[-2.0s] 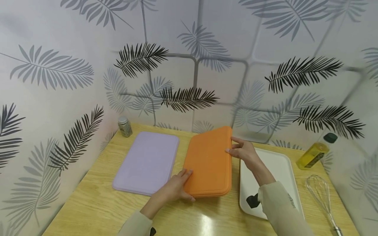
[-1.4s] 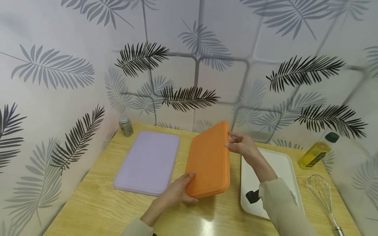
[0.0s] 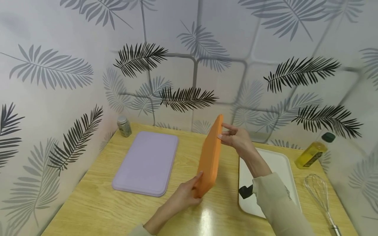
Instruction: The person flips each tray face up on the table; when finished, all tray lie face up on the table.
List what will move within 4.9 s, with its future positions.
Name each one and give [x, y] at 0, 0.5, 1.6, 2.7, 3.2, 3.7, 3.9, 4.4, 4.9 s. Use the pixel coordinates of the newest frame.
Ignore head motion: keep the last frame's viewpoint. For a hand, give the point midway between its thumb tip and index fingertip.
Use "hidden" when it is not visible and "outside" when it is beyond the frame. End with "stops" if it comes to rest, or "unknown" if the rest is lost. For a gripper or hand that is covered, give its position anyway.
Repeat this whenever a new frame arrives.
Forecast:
orange tray: [210, 158] [211, 158] [210, 161] [208, 164] [207, 164] [205, 164] stops
left hand: [202, 180] [206, 174] [204, 167] [194, 169] [189, 169] [186, 168] [184, 169] [181, 169] [180, 169]
right hand: [219, 129] [216, 128] [208, 129] [221, 156] [221, 158] [224, 160] [225, 162] [227, 161] [230, 158]

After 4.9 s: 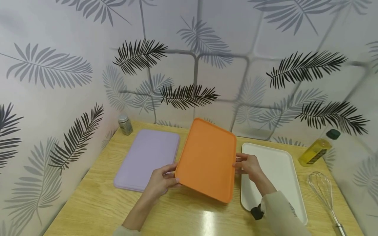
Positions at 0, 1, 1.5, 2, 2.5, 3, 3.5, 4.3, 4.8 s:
orange tray: [207, 159] [209, 161] [208, 164] [210, 167] stops
left hand: [181, 168] [180, 175] [180, 177] [181, 179] [180, 178] [180, 178] [180, 178] [154, 165] [139, 156]
right hand: [232, 156] [233, 152] [232, 153] [232, 158] [233, 158] [234, 161] [236, 161] [222, 152] [202, 153]

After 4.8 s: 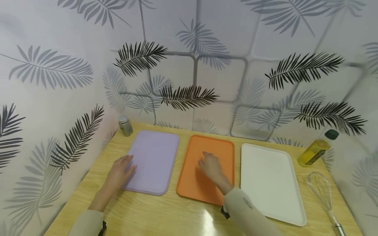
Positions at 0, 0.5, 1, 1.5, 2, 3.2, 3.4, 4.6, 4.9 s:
right hand: [201, 153] [187, 153] [173, 152] [169, 156] [169, 159] [168, 154] [169, 152] [172, 148] [170, 148]

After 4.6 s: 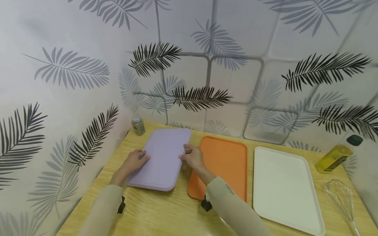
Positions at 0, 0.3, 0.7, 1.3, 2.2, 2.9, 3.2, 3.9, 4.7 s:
left hand: [151, 150] [151, 151] [151, 151] [148, 159] [146, 174] [146, 174] [146, 175] [147, 176] [150, 176]
right hand: [183, 149] [182, 149] [182, 149] [182, 148] [182, 147] [183, 143] [182, 142] [182, 138] [181, 134]

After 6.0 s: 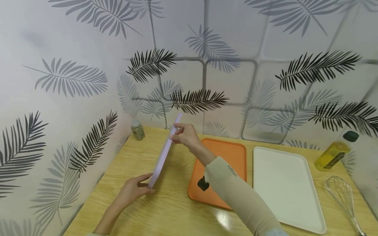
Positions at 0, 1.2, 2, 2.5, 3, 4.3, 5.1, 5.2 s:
purple tray: [165, 153] [168, 156] [164, 159] [164, 159] [166, 158] [157, 162] stops
left hand: [157, 176] [159, 163] [156, 163] [153, 163] [149, 165] [131, 170] stops
right hand: [174, 130] [171, 127] [165, 128] [168, 126] [182, 154] [183, 158] stops

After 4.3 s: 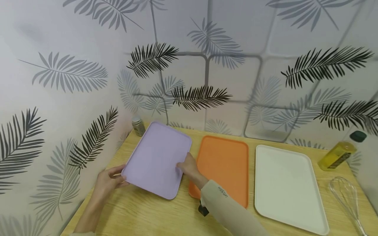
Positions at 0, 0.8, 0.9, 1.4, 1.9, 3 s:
left hand: [131, 167] [130, 170] [131, 170] [136, 169] [141, 170] unknown

